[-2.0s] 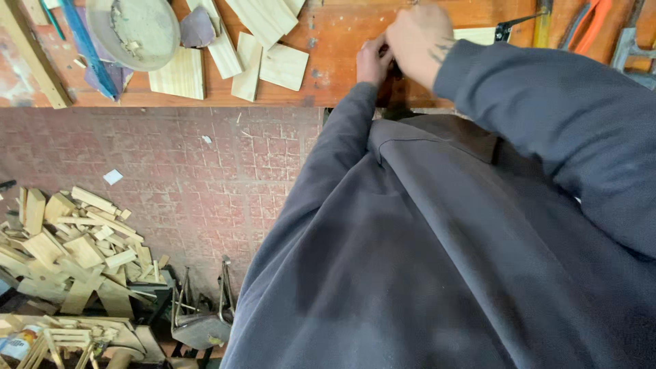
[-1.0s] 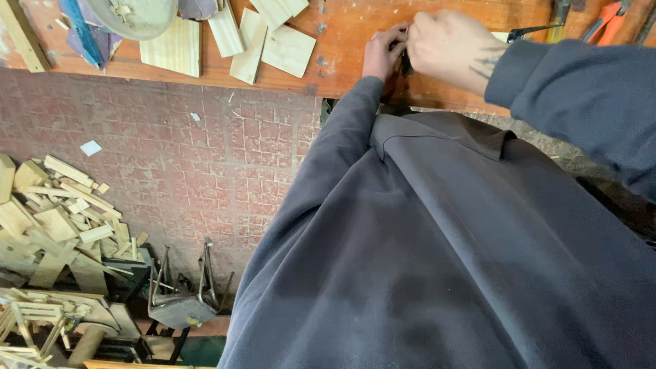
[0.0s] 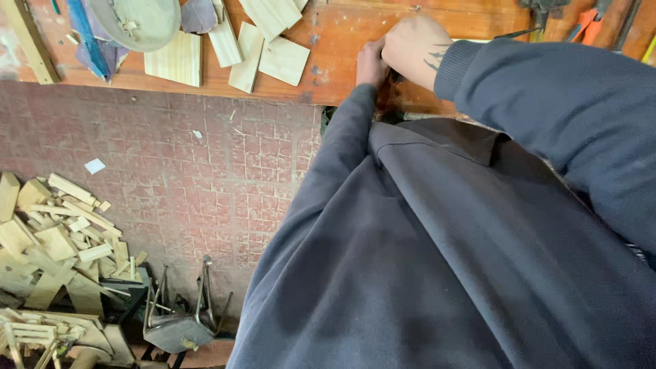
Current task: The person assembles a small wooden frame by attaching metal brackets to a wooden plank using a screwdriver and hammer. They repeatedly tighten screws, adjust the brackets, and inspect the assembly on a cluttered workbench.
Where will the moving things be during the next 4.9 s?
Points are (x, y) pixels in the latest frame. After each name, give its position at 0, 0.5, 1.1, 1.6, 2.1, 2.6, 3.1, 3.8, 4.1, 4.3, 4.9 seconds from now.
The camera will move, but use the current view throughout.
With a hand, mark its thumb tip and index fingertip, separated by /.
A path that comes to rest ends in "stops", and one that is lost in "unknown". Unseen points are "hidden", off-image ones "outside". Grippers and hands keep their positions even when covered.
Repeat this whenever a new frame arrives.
light wooden plank: (465, 51) (465, 51) (465, 51) (465, 51) (451, 55) (453, 2) outside outside outside outside outside
black metal shelf bracket: (395, 75) (395, 75) (395, 75) (395, 75) (395, 75) (402, 55) (413, 21) (400, 17) (414, 5) outside outside
black metal shelf bracket: (512, 35) (512, 35) (512, 35) (512, 35) (512, 35) outside (548, 16) (538, 35) (542, 27) (558, 2) outside
green and black screwdriver: hidden hidden (553, 108) outside (634, 89) stops
left hand: (395, 51)/(396, 39) (398, 51)/(394, 51) (385, 53)/(382, 49) (386, 93)/(375, 75) (397, 112)/(392, 103) (425, 73)/(428, 74) outside outside outside outside (414, 5)/outside
right hand: (405, 55)/(409, 66) (416, 46)/(412, 47) (515, 121)/(517, 124) (504, 71)/(519, 62) (427, 74)/(429, 40) (457, 31)/outside outside (596, 19)/(568, 9) outside (581, 0)/outside (584, 20)/outside

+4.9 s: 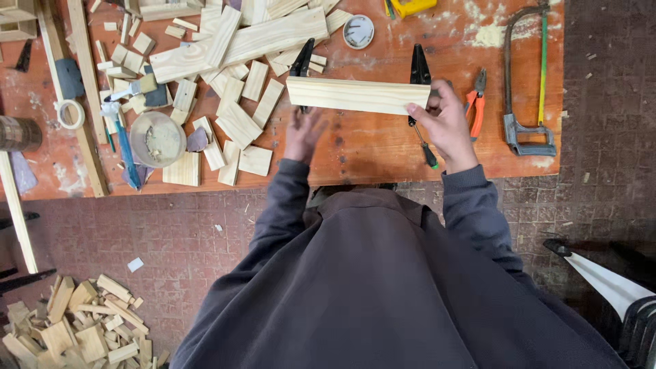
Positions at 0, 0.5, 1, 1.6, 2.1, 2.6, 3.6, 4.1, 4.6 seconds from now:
light wooden plank: (359, 95) (360, 99) (358, 97) (358, 88) (359, 84) (358, 83) (352, 85) (358, 74) (358, 49)
black metal shelf bracket: (301, 66) (308, 121) (305, 123) (303, 117) (304, 114) (303, 112) (282, 86) (283, 92) (281, 57)
black metal shelf bracket: (419, 72) (414, 114) (416, 112) (417, 108) (418, 104) (418, 102) (403, 40) (433, 64) (413, 84)
left hand: (308, 116)/(302, 101) (307, 100)/(292, 102) (307, 102)/(299, 96) (294, 88)/(295, 83) (293, 86)/(294, 78) (290, 87)/(289, 81) (345, 99)/(327, 68) (340, 90)/(329, 60) (326, 45)/(335, 30)
right hand: (411, 107)/(424, 91) (406, 95)/(415, 71) (412, 86)/(417, 77) (415, 81)/(421, 64) (425, 74)/(423, 62) (424, 70)/(420, 67) (407, 128)/(405, 133) (416, 84)/(428, 55) (410, 78)/(427, 71)

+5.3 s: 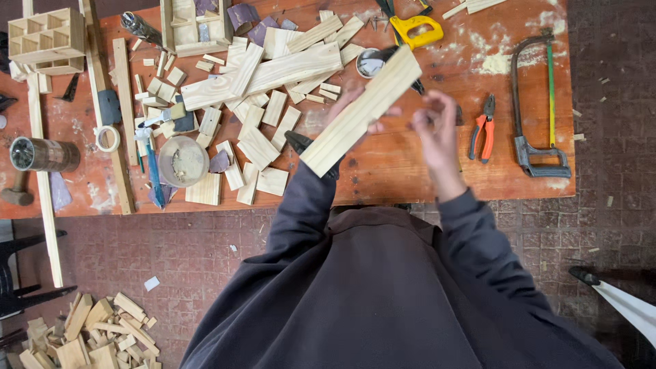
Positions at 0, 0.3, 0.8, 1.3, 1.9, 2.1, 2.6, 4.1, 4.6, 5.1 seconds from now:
light wooden plank: (361, 111) (364, 137) (371, 138) (360, 144) stops
black metal shelf bracket: (303, 147) (309, 161) (333, 111) (321, 139) (325, 142) stops
black metal shelf bracket: (391, 54) (397, 90) (389, 157) (398, 140) stops
left hand: (363, 79)/(391, 93) (369, 116)/(393, 127) (373, 119)/(363, 125) (351, 144)/(342, 152) (351, 158)/(351, 169) (346, 159)/(341, 158) (355, 160)/(338, 145) (306, 202)/(310, 200) (266, 151)/(299, 123) (344, 171)/(336, 146)
right hand: (417, 112)/(428, 96) (423, 105)/(421, 91) (383, 165)/(389, 130) (388, 146)/(403, 137) (394, 153)/(404, 139) (398, 154)/(405, 140) (397, 152)/(401, 148) (427, 208)/(419, 207) (481, 147)/(441, 111) (383, 189)/(405, 121)

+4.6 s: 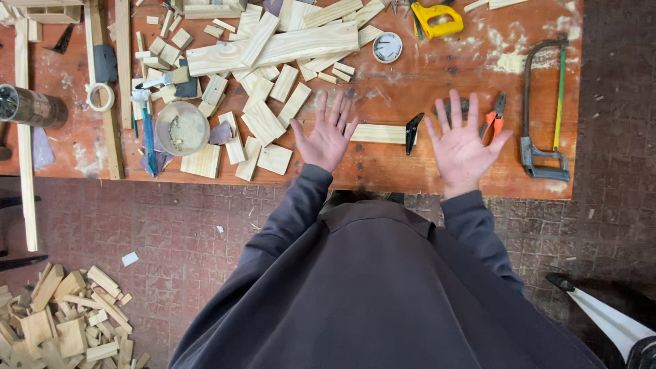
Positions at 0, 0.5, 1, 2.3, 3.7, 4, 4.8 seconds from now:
green and black screwdriver: (443, 150) (443, 150) (440, 152) (467, 120) (421, 111) (419, 113) (407, 117)
left hand: (288, 117)/(325, 92) (365, 148)/(357, 122) (360, 159)/(363, 147) (404, 134)/(404, 129) stops
right hand: (513, 133)/(474, 94) (406, 168)/(435, 101) (434, 161)/(456, 147) (455, 121)/(468, 111) (413, 106)/(420, 104) (411, 106)/(420, 107) (401, 123)/(410, 113)

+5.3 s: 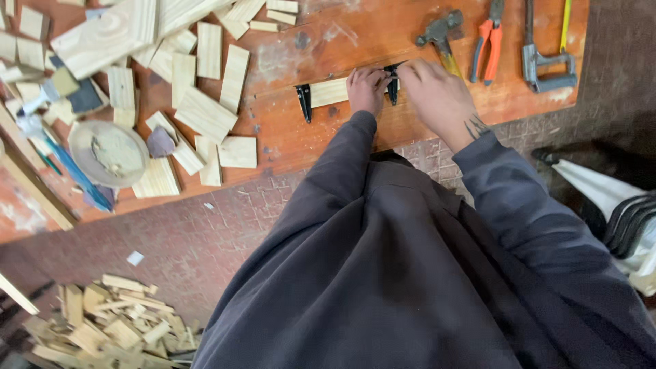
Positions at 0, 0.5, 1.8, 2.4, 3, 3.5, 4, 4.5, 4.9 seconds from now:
black metal shelf bracket: (393, 83) (393, 83) (393, 83) (393, 83) (392, 71) (390, 74) (390, 70) stops
green and black screwdriver: (398, 75) (418, 77) (480, 110) (482, 91) (447, 59) (441, 66) (430, 68) (409, 73) (404, 76)
left hand: (390, 77)/(388, 78) (386, 76)/(387, 74) outside (350, 31)/(345, 11) (399, 81)/(379, 73) (392, 81)/(384, 76) (388, 81)/(383, 75) (393, 76)/(386, 75) (393, 76)/(386, 75)
right hand: (418, 91)/(409, 76) (419, 98)/(419, 85) (485, 113)/(502, 99) (480, 94)/(496, 83) (436, 62)/(452, 50) (429, 70)/(445, 58) (420, 72)/(436, 59) (411, 81)/(427, 79) (411, 95)/(412, 85)

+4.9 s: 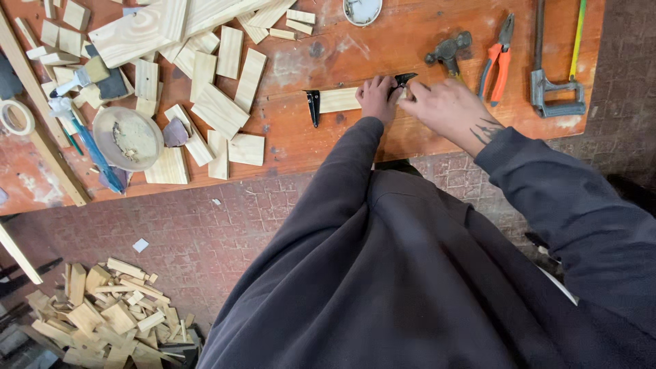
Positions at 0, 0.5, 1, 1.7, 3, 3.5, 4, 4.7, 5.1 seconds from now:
black metal shelf bracket: (400, 82) (399, 83) (398, 84) (396, 90) (405, 87) (405, 88) (370, 23) (365, 20) (365, 20)
green and black screwdriver: (405, 88) (407, 88) (409, 88) (431, 90) (423, 104) (423, 104) (423, 104) (423, 104) (423, 99)
left hand: (400, 90)/(393, 88) (399, 91)/(392, 89) (398, 94)/(392, 91) (376, 103)/(376, 89) (393, 127)/(403, 102) (398, 128)/(401, 101) (377, 133)/(374, 102) (376, 135)/(373, 105) (343, 119)/(338, 110)
right hand: (410, 106)/(412, 97) (412, 104)/(422, 104) (421, 110)/(418, 94) (434, 116)/(441, 103) (421, 29)/(421, 34) (410, 75)/(430, 81) (391, 42)/(388, 37) (395, 38)/(407, 38) (415, 121)/(427, 118)

